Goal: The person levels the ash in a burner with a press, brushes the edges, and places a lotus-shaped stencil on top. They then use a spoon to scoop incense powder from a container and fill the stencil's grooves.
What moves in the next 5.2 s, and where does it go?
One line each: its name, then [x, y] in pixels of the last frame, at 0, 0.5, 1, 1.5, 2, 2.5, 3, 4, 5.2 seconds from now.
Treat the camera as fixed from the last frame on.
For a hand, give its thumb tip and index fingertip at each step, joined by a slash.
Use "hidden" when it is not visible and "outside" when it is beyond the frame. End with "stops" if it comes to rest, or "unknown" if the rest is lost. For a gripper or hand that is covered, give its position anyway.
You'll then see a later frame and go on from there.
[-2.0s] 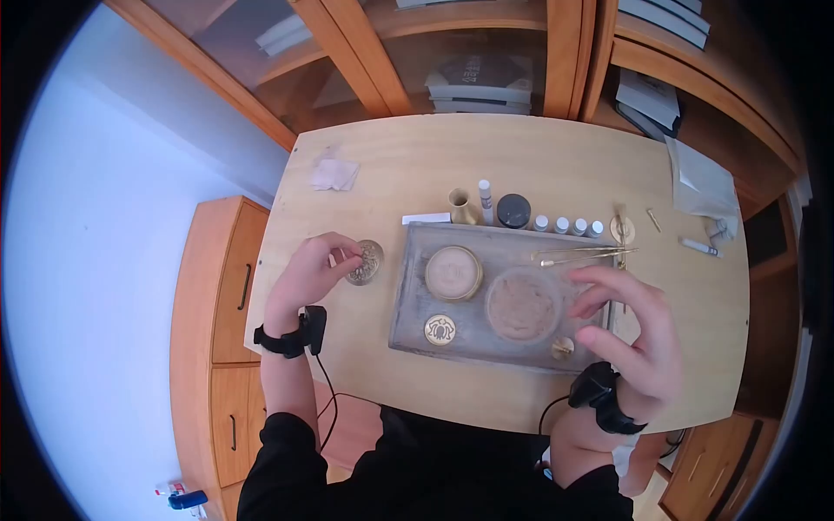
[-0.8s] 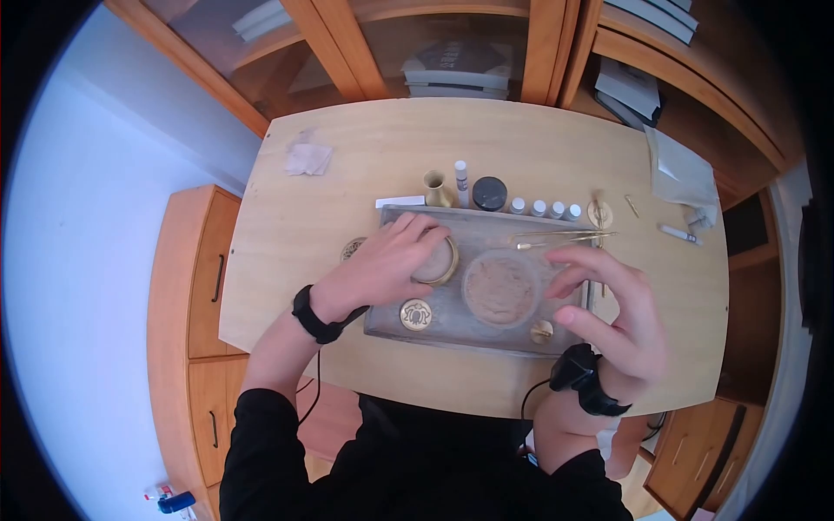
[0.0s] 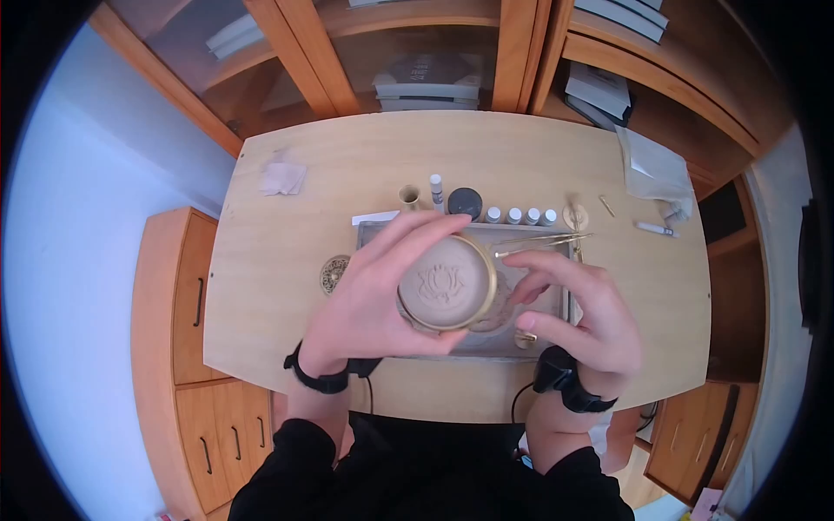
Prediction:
round brass incense burner with ash: [446, 283] [341, 230] [301, 267] [317, 271] [308, 265] [309, 250] [386, 246] [420, 233] [402, 213]
long thin brass spoon: [538, 246] [538, 246] [538, 246] [535, 247] [524, 238] [524, 237] [557, 258] [535, 248] [539, 250]
left hand: [454, 328]/[469, 225] [405, 288]/[386, 192] [372, 323]/[373, 225] [381, 321]/[387, 227] [377, 318]/[379, 220] [392, 305]/[381, 196] [454, 319]/[444, 202] [467, 324]/[450, 204] [462, 303]/[432, 181]
right hand: [524, 319]/[518, 261] [560, 287]/[563, 239] [585, 243]/[587, 228] [575, 237]/[581, 247] [566, 230]/[577, 231] [559, 242]/[552, 243] [640, 286]/[601, 269] [583, 243]/[559, 247] [582, 252]/[561, 251]

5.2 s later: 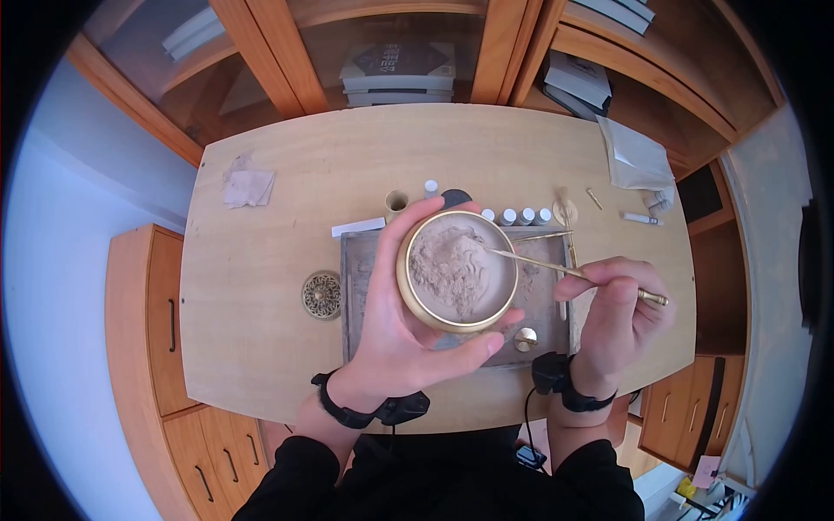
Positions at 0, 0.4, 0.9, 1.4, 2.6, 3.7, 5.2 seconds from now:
round brass incense burner with ash: [457, 271] [458, 269] [456, 258] [483, 281] [463, 361] [463, 257] [470, 281]
long thin brass spoon: [571, 272] [562, 273] [574, 263] [572, 256] [559, 302] [584, 297] [573, 270]
left hand: [500, 341]/[448, 197] [498, 346]/[437, 189] [391, 240]/[443, 183] [416, 258]/[466, 196] [449, 262]/[521, 324] [424, 267]/[442, 196] [413, 296]/[447, 188]
right hand: [618, 275]/[592, 271] [616, 273]/[586, 273] [623, 287]/[600, 272] [622, 262]/[592, 260] [604, 299]/[567, 297] [626, 350]/[596, 311] [609, 289]/[582, 272]

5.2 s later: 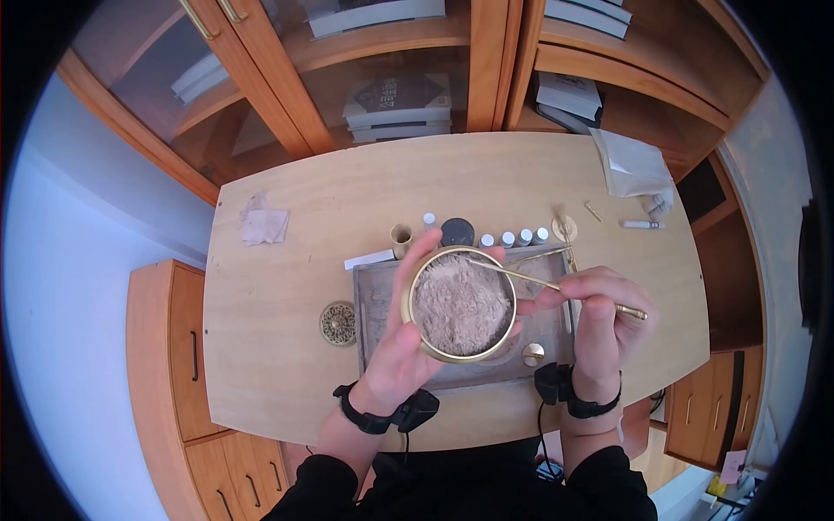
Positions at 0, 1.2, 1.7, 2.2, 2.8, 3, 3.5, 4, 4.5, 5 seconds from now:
round brass incense burner with ash: [460, 303] [452, 323] [449, 312] [436, 297] [427, 290] [424, 284] [424, 281] [416, 281] [357, 287] [333, 316]
long thin brass spoon: [553, 285] [547, 316] [543, 314] [505, 314] [502, 300] [500, 305] [491, 310] [512, 307] [626, 323] [598, 251]
left hand: [408, 318]/[439, 224] [453, 408]/[462, 242] [484, 392]/[441, 230] [487, 362]/[412, 223] [440, 348]/[411, 216] [355, 280]/[421, 217] [326, 276]/[416, 218] [332, 272]/[409, 218] [293, 292]/[345, 245] [270, 312]/[324, 267]
right hand: [585, 299]/[562, 286] [604, 360]/[571, 328] [598, 364]/[570, 326] [580, 359]/[551, 326] [575, 312]/[541, 294] [575, 315]/[540, 300] [560, 326]/[531, 307] [573, 304]/[532, 291] [643, 286]/[632, 277] [614, 252]/[608, 238]

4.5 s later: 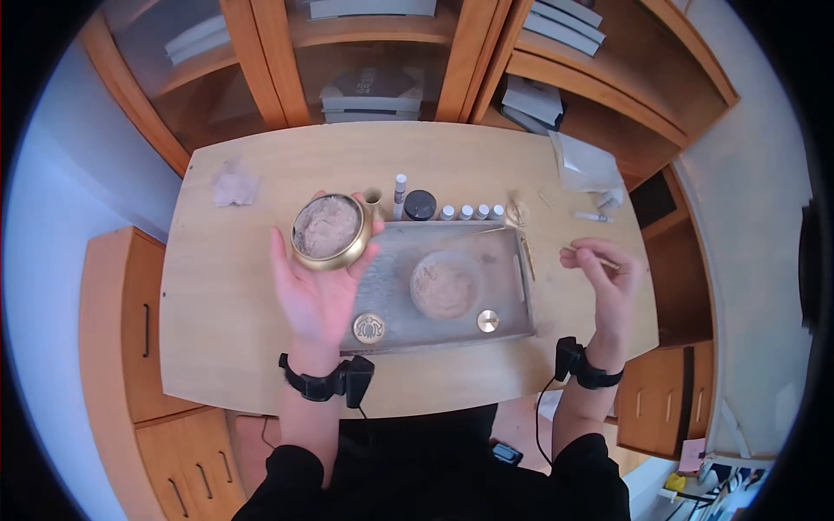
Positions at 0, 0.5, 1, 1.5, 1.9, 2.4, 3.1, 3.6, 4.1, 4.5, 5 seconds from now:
round brass incense burner with ash: [330, 231] [305, 257] [290, 250] [233, 274] [242, 265] [280, 260] [282, 260] [277, 259] [287, 257] [298, 258] [300, 260]
long thin brass spoon: [573, 251] [552, 222] [537, 247] stops
left hand: [270, 230]/[323, 192] [244, 250]/[302, 209] [234, 250]/[286, 208] [189, 278]/[221, 232] [197, 267]/[228, 227] [240, 245]/[281, 217] [235, 250]/[272, 214] [233, 252]/[268, 214] [255, 246]/[287, 213] [261, 245]/[299, 211] [264, 246]/[302, 211]
right hand: [588, 248]/[579, 241] [562, 234]/[558, 222] [547, 260]/[545, 250] [524, 251]/[523, 244] [519, 275]/[516, 265] [495, 326]/[490, 314] stops

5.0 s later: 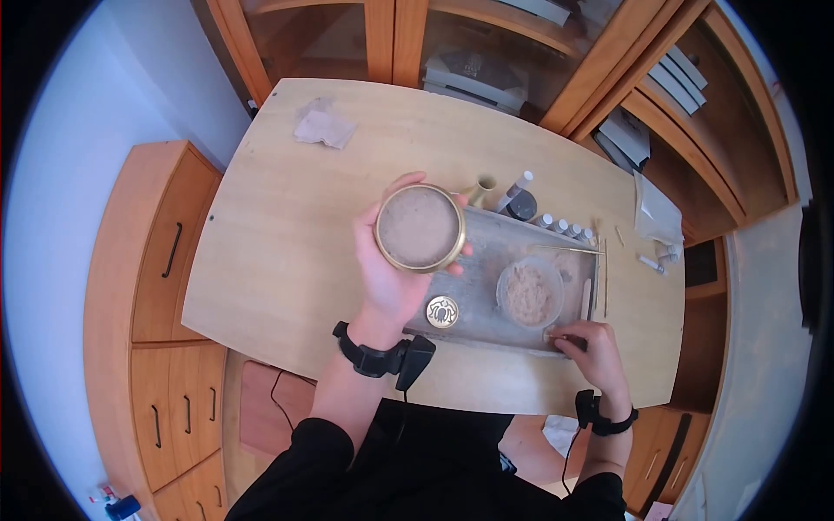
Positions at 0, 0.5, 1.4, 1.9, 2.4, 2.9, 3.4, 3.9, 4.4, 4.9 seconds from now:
round brass incense burner with ash: [420, 228] [423, 231] [422, 230] [435, 235] [452, 251] [455, 252] [553, 261] [565, 275] stops
brass ash press: [551, 336] [552, 336] [551, 336] [551, 335] [551, 336] [577, 328] [642, 323] [606, 287] [560, 285] [547, 286]
left hand: [384, 202]/[434, 178] [367, 201]/[411, 169] [379, 206]/[426, 177] [405, 208]/[454, 194] [411, 208]/[466, 198] [416, 203]/[478, 194] [517, 198]/[580, 206] [551, 224]/[577, 232] [552, 225]/[577, 231] [552, 231]/[578, 236]
right hand: [561, 344]/[557, 335] [562, 342]/[557, 332] [564, 344]/[559, 332] [565, 343]/[561, 331] [567, 342]/[560, 331] [587, 337]/[586, 324] [655, 332]/[673, 319] [629, 291]/[646, 276] [590, 288]/[594, 276] [575, 299]/[577, 277]

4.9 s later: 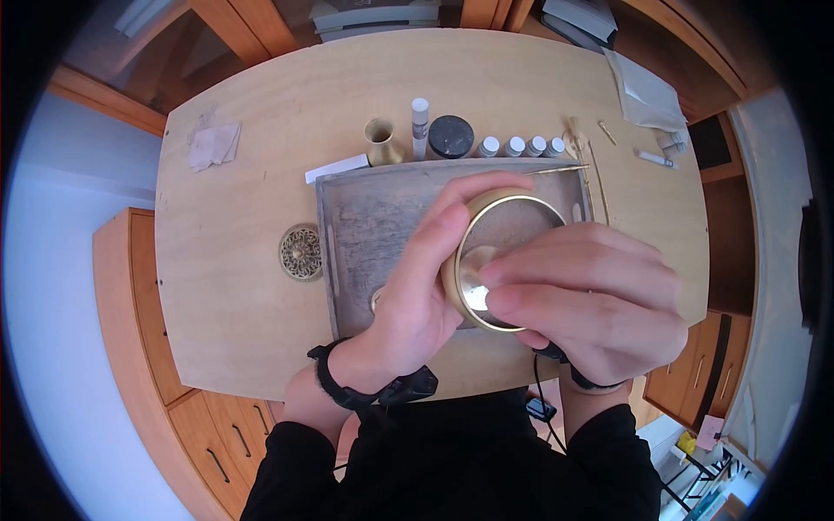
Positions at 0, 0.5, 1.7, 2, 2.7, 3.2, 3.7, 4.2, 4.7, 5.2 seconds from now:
round brass incense burner with ash: [508, 258] [503, 255] [492, 244] [490, 242] [487, 242] [485, 242] [488, 244] [500, 254] [508, 262] hidden
brass ash press: [482, 279] [478, 268] [494, 279] [482, 284] [511, 278] [524, 260] [527, 255] [516, 252] [511, 253] [500, 257]
left hand: [453, 200]/[519, 180] [450, 195]/[521, 177] [428, 185]/[505, 167] [416, 180]/[495, 162] [407, 173]/[501, 159] [404, 174]/[501, 156] [416, 178]/[498, 161] [442, 194]/[516, 172] [465, 199]/[531, 187] unknown
right hand: [512, 322]/[505, 289] [515, 315]/[498, 284] [525, 314]/[522, 287] [519, 320]/[511, 297] [545, 319]/[537, 284] [551, 284]/[553, 263] [554, 279]/[557, 258] [548, 278]/[548, 248] [538, 276]/[540, 253] [528, 283]/[531, 256]

